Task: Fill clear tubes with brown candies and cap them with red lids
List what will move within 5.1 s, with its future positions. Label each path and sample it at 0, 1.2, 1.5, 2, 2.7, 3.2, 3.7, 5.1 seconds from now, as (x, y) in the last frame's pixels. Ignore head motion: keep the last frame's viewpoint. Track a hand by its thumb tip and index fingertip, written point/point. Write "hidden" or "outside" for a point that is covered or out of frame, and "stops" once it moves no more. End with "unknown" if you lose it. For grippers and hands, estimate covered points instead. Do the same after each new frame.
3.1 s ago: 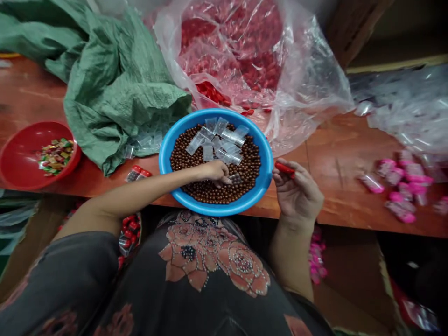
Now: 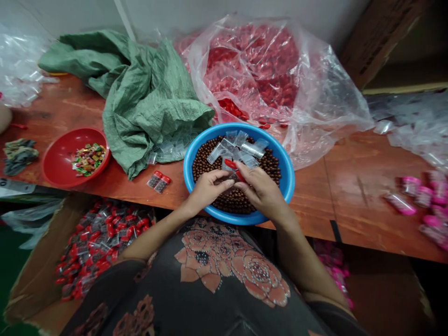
clear plastic tube: (233, 175) (226, 176) (223, 174) (228, 184) (216, 181) (220, 186) (227, 184) hidden
red flip lid: (234, 169) (228, 168) (224, 164) (228, 169) (219, 166) (223, 173) (230, 167) hidden
left hand: (235, 182)/(237, 175) (229, 181)/(233, 172) (228, 178)/(230, 169) (218, 162)/(230, 170) (197, 153)/(235, 164) (210, 157)/(237, 162) (223, 164)/(233, 153) unknown
right hand: (237, 184)/(232, 161) (239, 179)/(232, 165) (225, 187)/(231, 160) (224, 187)/(230, 166) (247, 191)/(244, 195) (243, 175)/(242, 172) (219, 197)/(233, 162) (295, 148)/(304, 137)

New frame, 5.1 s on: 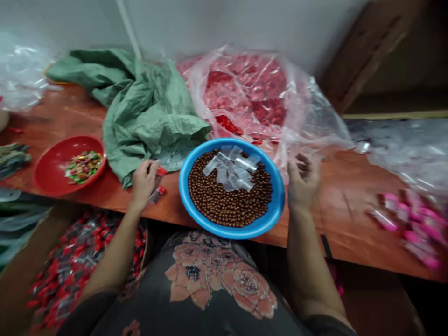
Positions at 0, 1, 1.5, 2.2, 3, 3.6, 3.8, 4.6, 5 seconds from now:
clear plastic tube: hidden (253, 160) (225, 203) (251, 199) (229, 191) (230, 192) (224, 191) (232, 197) (229, 199)
red flip lid: hidden (287, 166) (304, 198) (289, 209) (255, 177) (231, 182) (222, 184) (229, 184) (226, 185)
right hand: (285, 166)/(293, 155) (291, 156)/(290, 156) (307, 185)/(303, 179) (298, 196)/(298, 188) (257, 186)/(253, 175) (241, 193)/(238, 180) (238, 198)/(236, 186) (224, 203)/(235, 182) (226, 206)/(236, 184)

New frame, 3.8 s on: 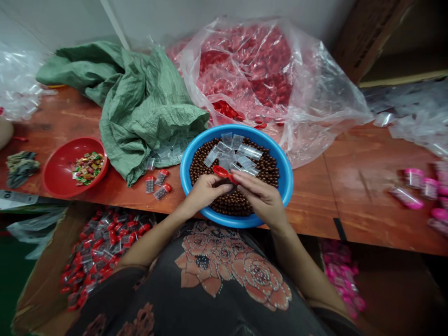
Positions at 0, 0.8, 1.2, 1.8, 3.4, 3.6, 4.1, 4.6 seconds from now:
clear plastic tube: (227, 181) (235, 187) (232, 189) (222, 199) (150, 178) stops
red flip lid: (224, 174) (231, 173) (228, 175) (225, 188) (158, 174) stops
clear plastic tube: hidden hidden hidden hidden (228, 192) (237, 195) (243, 191) (258, 186)
red flip lid: hidden hidden hidden hidden hidden (296, 154) (320, 162) (305, 174)
left hand: (234, 187)/(240, 180) (235, 188)/(241, 179) (215, 163)/(239, 178) (226, 177)/(237, 181) (220, 193)/(229, 191) (237, 204)/(235, 193) (242, 199)/(238, 187) (259, 196)/(256, 190)
right hand: (240, 187)/(236, 174) (226, 193)/(235, 171) (228, 197)/(236, 173) (219, 204)/(222, 180) unknown

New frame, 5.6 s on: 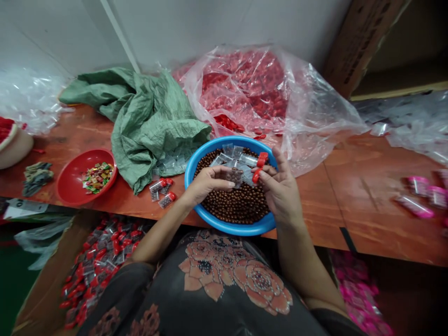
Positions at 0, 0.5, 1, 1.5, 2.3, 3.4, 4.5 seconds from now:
clear plastic tube: (235, 177) (233, 183) (234, 186) (232, 183) (227, 195) (220, 192) (157, 185)
red flip lid: (260, 166) (258, 166) (245, 167) (237, 177) (239, 187) (222, 182) (162, 179)
left hand: (235, 185)/(237, 172) (229, 183)/(238, 176) (234, 187)/(238, 181) (233, 187)/(238, 177) (229, 173)/(245, 175) (218, 170)/(227, 170) (219, 179)/(222, 184)
right hand: (258, 172)/(270, 147) (257, 172)/(253, 159) (245, 175)/(242, 160) (240, 189)/(235, 171) (239, 199)/(239, 179) (223, 205)/(230, 172) (266, 140)/(270, 140)

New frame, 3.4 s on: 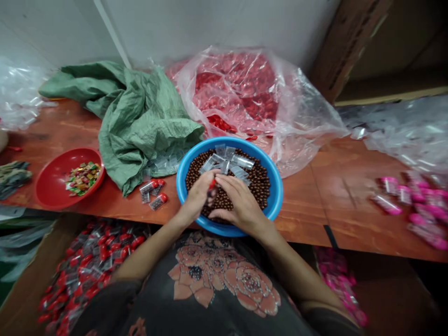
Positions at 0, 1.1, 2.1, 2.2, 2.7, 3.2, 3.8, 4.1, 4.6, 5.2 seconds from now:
clear plastic tube: (211, 195) (146, 188) stops
red flip lid: (213, 184) (152, 181) stops
clear plastic tube: hidden (216, 171) (238, 198) (238, 199) (240, 189) (228, 188) (227, 186) (230, 188) (226, 185) (222, 189)
red flip lid: hidden (264, 144) (291, 195) (287, 195) (268, 183) (249, 178) (254, 177) (250, 177) (229, 177) (229, 185)
left hand: (209, 172)/(218, 172) (211, 181)/(213, 186) (237, 206)/(237, 199) (238, 206)/(238, 198) (238, 196)/(233, 185) (227, 197)/(231, 180) (228, 195)/(231, 179) (231, 196)/(233, 184) (224, 189)/(230, 179) (221, 194)/(229, 184)
right hand: (214, 207)/(221, 175) (256, 142)/(260, 142) (293, 192)/(297, 185) (287, 194)/(291, 187) (274, 189)/(274, 180) (253, 183)/(249, 171) (255, 174)/(254, 166) (251, 175)/(257, 164) (240, 191)/(236, 184) (234, 191)/(224, 180)

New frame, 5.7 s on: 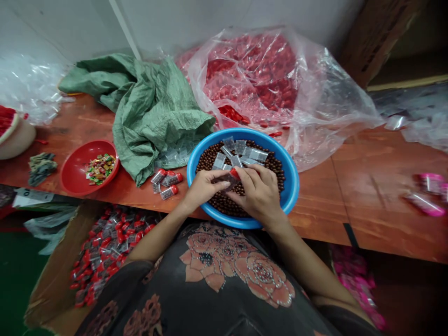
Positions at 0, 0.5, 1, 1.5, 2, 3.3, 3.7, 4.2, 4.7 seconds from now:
clear plastic tube: (227, 180) (230, 189) (227, 189) (211, 173) (213, 174) (227, 181) (225, 192) (228, 194) (224, 195)
red flip lid: (235, 174) (234, 178) (230, 177) (219, 163) (220, 162) (233, 171) (232, 181) (230, 182) (226, 182)
left hand: (230, 185)/(235, 172) (229, 163)/(236, 187) (228, 166)/(237, 185) (206, 151)/(225, 154) (208, 152)/(224, 163) (234, 169)/(242, 168) (232, 165)/(243, 165) (223, 167)/(226, 159) (222, 178)/(226, 168)
right hand: (229, 189)/(232, 167) (230, 194)/(231, 173) (230, 194)/(228, 174) (248, 191)/(243, 189) (250, 198)/(248, 202) (224, 195)/(228, 163) (221, 200)/(233, 160) (222, 200)/(224, 174) (220, 200)/(222, 177)

